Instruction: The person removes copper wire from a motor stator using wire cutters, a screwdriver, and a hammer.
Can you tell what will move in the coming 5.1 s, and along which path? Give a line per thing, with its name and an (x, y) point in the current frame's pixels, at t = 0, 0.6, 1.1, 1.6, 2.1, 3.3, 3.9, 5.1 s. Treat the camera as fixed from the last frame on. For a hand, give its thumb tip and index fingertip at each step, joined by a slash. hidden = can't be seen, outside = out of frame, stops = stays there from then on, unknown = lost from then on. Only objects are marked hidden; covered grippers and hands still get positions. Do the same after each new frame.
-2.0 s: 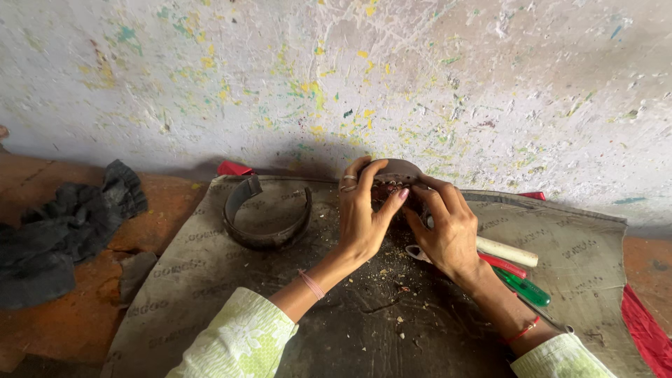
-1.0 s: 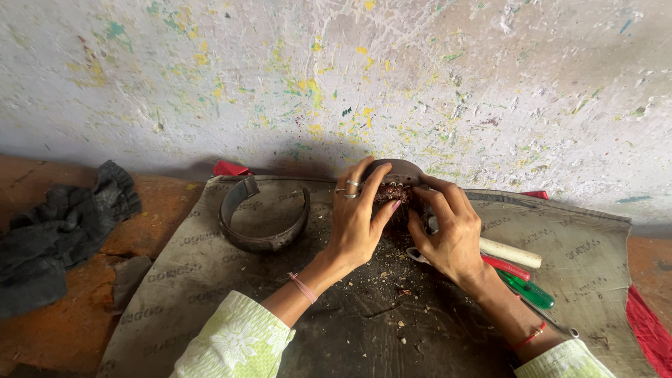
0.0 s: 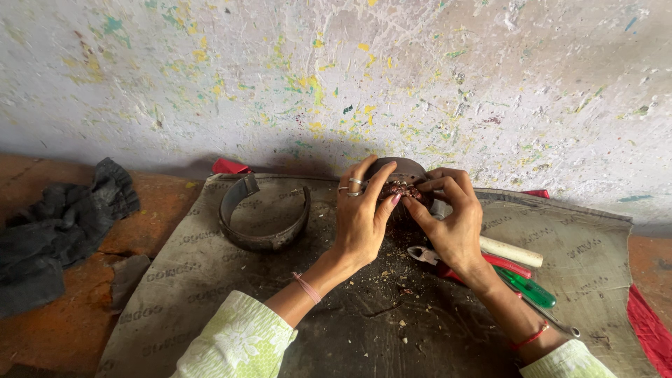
red-handled wire cutter pliers: (454, 267) (454, 267) (454, 267) (452, 273) (451, 286) (411, 256) (408, 258) (447, 264)
right hand: (407, 200)/(422, 187) (425, 196)/(421, 186) (439, 273)/(441, 248) (465, 301)/(457, 255) (453, 315)/(468, 267) (415, 244)/(399, 258) (406, 244)/(391, 257) (449, 269)/(463, 260)

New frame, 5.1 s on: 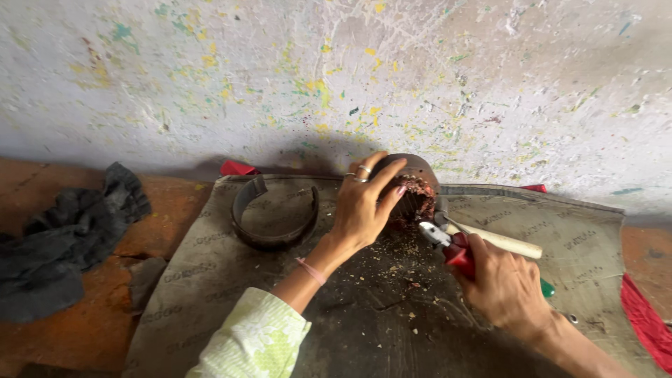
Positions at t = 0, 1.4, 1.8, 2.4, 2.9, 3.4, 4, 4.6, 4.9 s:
red-handled wire cutter pliers: (458, 253) (446, 234) (445, 235) (459, 227) (448, 285) stops
right hand: (458, 259)/(471, 250) (435, 255)/(438, 246) (439, 257)/(437, 243) (475, 243)/(480, 226) (444, 254)/(457, 236) (412, 193)/(431, 159) (417, 196)/(429, 162) (414, 196)/(429, 161) (408, 209)/(433, 160)

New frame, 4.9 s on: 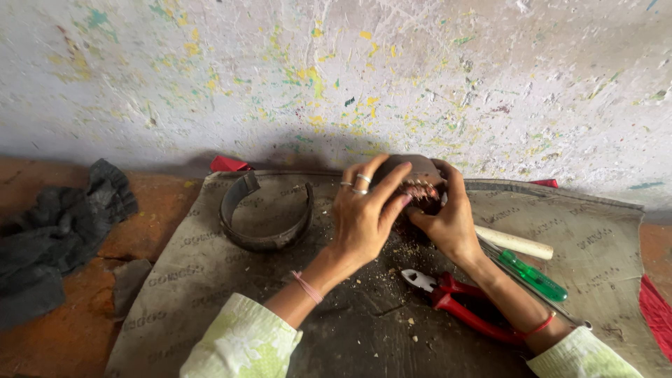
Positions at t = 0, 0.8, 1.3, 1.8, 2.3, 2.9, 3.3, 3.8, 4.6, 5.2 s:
red-handled wire cutter pliers: (449, 294) (449, 294) (449, 294) (449, 294) (449, 294) (450, 296) (449, 284) (448, 258) (436, 250) (438, 245)
left hand: (407, 196)/(405, 167) (400, 203)/(399, 167) (413, 196)/(389, 165) stops
right hand: (408, 211)/(435, 158) (416, 211)/(432, 158) (414, 215)/(435, 160) (410, 207)/(436, 161) (413, 209)/(436, 158) (456, 323)/(450, 261) (460, 298)/(459, 277) (444, 257)/(431, 272) (426, 259)/(419, 256) (428, 250)/(411, 258)

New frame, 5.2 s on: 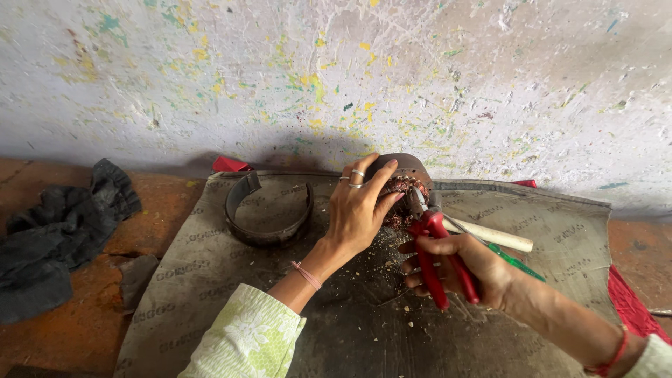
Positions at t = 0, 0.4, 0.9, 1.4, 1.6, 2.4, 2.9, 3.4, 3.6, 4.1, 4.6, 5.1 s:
red-handled wire cutter pliers: (434, 236) (434, 234) (451, 243) (443, 248) (440, 243) (440, 249) (442, 243) (432, 242) (436, 242) (450, 243) (446, 243) (439, 244)
left hand: (400, 194)/(393, 162) (404, 196)/(396, 163) (429, 233)/(418, 244) (454, 232)/(448, 248) (453, 232)/(446, 250) (464, 244)/(454, 241) (467, 239)/(453, 245) (466, 249)/(451, 259) (469, 255)/(453, 257) (481, 236)/(465, 242) (438, 167)/(416, 160) (429, 169)/(413, 168)
right hand: (425, 239)/(410, 249) (420, 258)/(424, 256) (450, 267)/(432, 260) (443, 277)/(422, 267) (435, 278)/(427, 274) (444, 283)/(434, 284) (442, 282)/(434, 282) (432, 267)/(432, 280) (436, 270)/(435, 279) (447, 271)/(436, 270) (451, 278)/(429, 260) (436, 272)/(420, 250)

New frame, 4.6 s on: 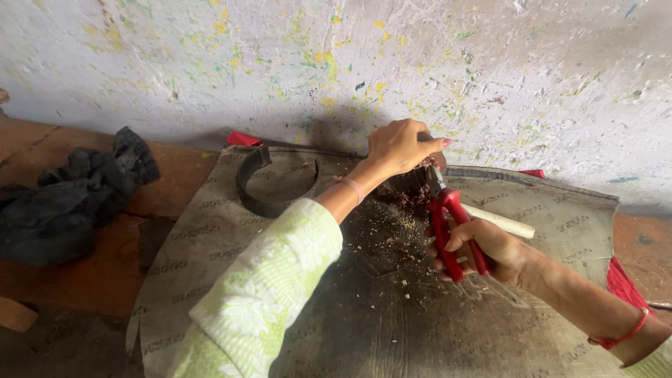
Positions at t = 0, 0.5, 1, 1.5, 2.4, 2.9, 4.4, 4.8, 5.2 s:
red-handled wire cutter pliers: (448, 213) (441, 214) (437, 212) (435, 211) (441, 212) (443, 210) (457, 200) (491, 239) (466, 217)
left hand: (445, 143)/(425, 137) (437, 144)/(422, 145) (437, 145)/(420, 144) (436, 146)/(421, 147) (434, 150)/(413, 140) (475, 208)/(456, 235) (446, 147)/(426, 149) (446, 152)/(416, 158) (426, 141)/(412, 145)
right hand: (450, 246)/(431, 231) (437, 240)/(424, 222) (433, 237)/(422, 223) (432, 236)/(422, 220) (439, 245)/(427, 234) (442, 232)/(442, 249) (464, 222)/(466, 224) (495, 250)/(506, 229) (459, 228)/(470, 217)

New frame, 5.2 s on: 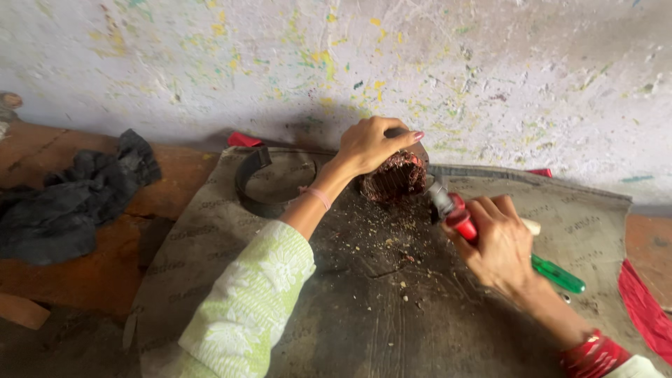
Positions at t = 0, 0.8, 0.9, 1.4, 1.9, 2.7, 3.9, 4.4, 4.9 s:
red-handled wire cutter pliers: (459, 218) (426, 220) (422, 225) (404, 242) (406, 253) (400, 247) (449, 118) (514, 116) (448, 113)
left hand: (418, 141)/(405, 145) (382, 135)/(379, 136) (386, 140)/(375, 134) (412, 147)/(399, 131) (415, 140)/(407, 131) (389, 182)/(405, 125) (383, 177)/(408, 142) (386, 176)/(406, 131) (382, 176)/(406, 140)
right hand: (451, 229)/(463, 218) (414, 234)/(408, 222) (412, 238)/(407, 229) (429, 243)/(412, 217) (418, 230)/(419, 224) (391, 274)/(389, 221) (424, 112)/(457, 85) (478, 107)/(477, 96) (441, 108)/(450, 94)

